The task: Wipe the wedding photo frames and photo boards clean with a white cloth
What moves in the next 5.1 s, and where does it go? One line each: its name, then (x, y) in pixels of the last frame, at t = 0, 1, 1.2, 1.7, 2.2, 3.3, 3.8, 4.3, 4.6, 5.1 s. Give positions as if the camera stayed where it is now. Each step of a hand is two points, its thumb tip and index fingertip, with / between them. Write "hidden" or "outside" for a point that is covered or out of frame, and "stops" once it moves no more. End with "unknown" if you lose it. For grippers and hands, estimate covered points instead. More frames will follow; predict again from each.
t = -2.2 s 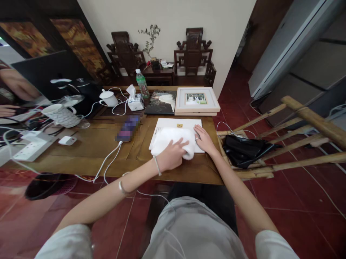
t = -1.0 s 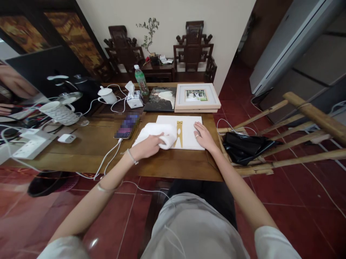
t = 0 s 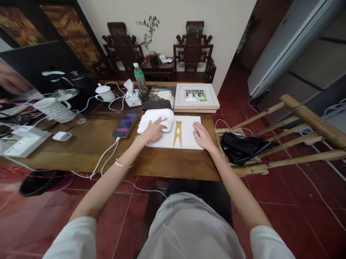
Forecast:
white folded cloth: (157, 121) (158, 117) (157, 121) (154, 139) (159, 115) (185, 116) (192, 115) (177, 123) (174, 143) (174, 126)
left hand: (158, 132)/(167, 130) (161, 127)/(168, 125) (160, 132)/(167, 130) (156, 151)/(165, 151) (162, 119)/(168, 119) (192, 116)/(192, 118) (199, 117)/(199, 119) (183, 133)/(185, 132) (181, 157)/(185, 155) (181, 139)/(186, 139)

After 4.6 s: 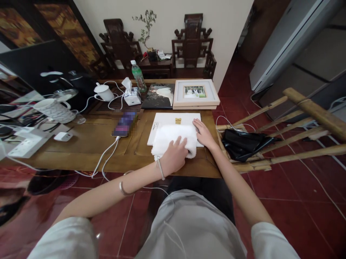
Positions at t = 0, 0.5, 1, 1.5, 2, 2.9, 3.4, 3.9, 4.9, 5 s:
white folded cloth: (174, 141) (174, 124) (173, 128) (179, 144) (164, 126) (160, 121) (154, 129) (151, 140) (175, 144) (165, 145)
left hand: (181, 154)/(185, 153) (180, 137)/(186, 136) (181, 141)/(187, 138) (190, 159)/(192, 159) (172, 138)/(177, 136) (162, 134)/(170, 134) (154, 141)/(163, 141) (149, 155)/(157, 157) (182, 159)/(188, 160) (169, 159)/(177, 160)
right hand: (195, 130)/(190, 121) (194, 129)/(190, 121) (195, 125)/(193, 119) (199, 121)/(194, 118) (191, 130)/(189, 122) (192, 130)/(189, 122) (192, 130)/(189, 122) (192, 130)/(188, 122) (205, 120)/(200, 114) (196, 125)/(193, 118)

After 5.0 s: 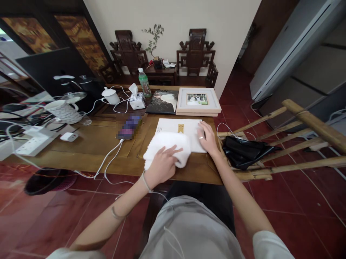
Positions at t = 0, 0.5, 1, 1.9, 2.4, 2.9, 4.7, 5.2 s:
white folded cloth: (168, 149) (150, 143) (150, 139) (145, 137) (153, 149) stops
white wedding photo board with gold stand: (180, 134) (179, 135) (179, 134) (208, 122) (194, 109) (156, 120) (156, 88) (155, 80)
black wedding photo board: (163, 101) (163, 101) (163, 101) (163, 101) (163, 101) (163, 101) (157, 104) (142, 108)
left hand: (171, 163)/(178, 165) (164, 153)/(163, 150) (161, 149)/(165, 145) (148, 151)/(154, 157) (160, 149)/(163, 139) (152, 135)/(160, 129) (154, 108)/(153, 106) (133, 119)/(132, 117)
right hand: (198, 131)/(195, 125) (175, 152)/(174, 138) (174, 148)/(171, 140) (214, 127)/(209, 123) (211, 106)/(211, 108) (177, 114)/(173, 118) (173, 99)/(160, 87) (174, 90)/(163, 80)

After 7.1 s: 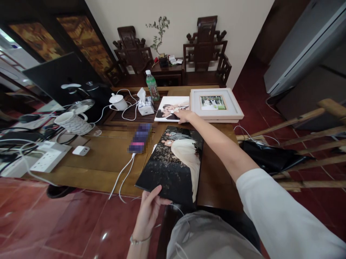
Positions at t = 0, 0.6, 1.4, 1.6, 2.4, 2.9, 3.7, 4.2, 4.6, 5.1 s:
white folded cloth: hidden hidden (171, 168) (170, 167) (167, 170) (169, 143) (177, 141) (176, 139) (168, 136) (169, 138)
black wedding photo board: (174, 163) (172, 164) (250, 162) (248, 164) (237, 163) (225, 160) (196, 150) (195, 150) stops
left hand: (163, 188)/(158, 186) (156, 191)/(152, 190) (163, 181)/(171, 167) (158, 182)/(169, 168) (173, 193)/(177, 192) (167, 159)/(174, 161) (179, 154)/(184, 150) (178, 147)/(184, 142) (169, 144)/(177, 139) (178, 148)/(180, 149)
right hand: (179, 124)/(175, 114) (195, 120)/(192, 115) (286, 170)/(284, 160) (285, 172)/(282, 162) (269, 168)/(266, 158) (256, 163)/(254, 156) (218, 150)/(225, 148) (218, 150)/(219, 141) (219, 152)/(218, 144) (219, 151)/(218, 146)

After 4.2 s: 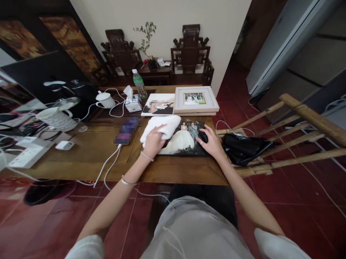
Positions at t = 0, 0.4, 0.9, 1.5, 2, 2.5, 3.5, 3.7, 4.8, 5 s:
white folded cloth: (161, 129) (153, 127) (155, 129) (153, 147) (153, 127) (154, 137) (154, 128) (155, 130) (155, 131) (155, 142)
left hand: (162, 136)/(167, 132) (154, 134)/(161, 130) (163, 138)/(165, 139) (163, 159)/(164, 161) (163, 135)/(164, 134) (165, 146)/(166, 146) (165, 136)/(166, 136) (165, 139)/(166, 140) (162, 143)/(162, 147) (164, 154)/(164, 158)

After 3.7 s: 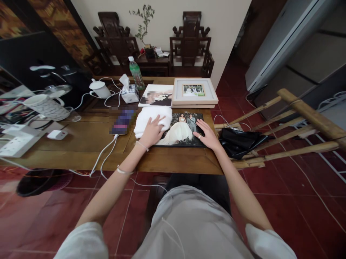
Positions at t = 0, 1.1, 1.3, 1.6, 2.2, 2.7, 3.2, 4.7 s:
white folded cloth: (154, 121) (153, 121) (153, 132) (157, 138) (152, 127) (154, 123) (156, 143) (168, 142)
left hand: (163, 130)/(164, 132) (160, 134)/(160, 138) (162, 145)/(162, 149) (165, 150)/(168, 151) (162, 137)/(164, 139) (164, 133)/(165, 134) (165, 154)/(166, 158) (169, 157)/(178, 158)

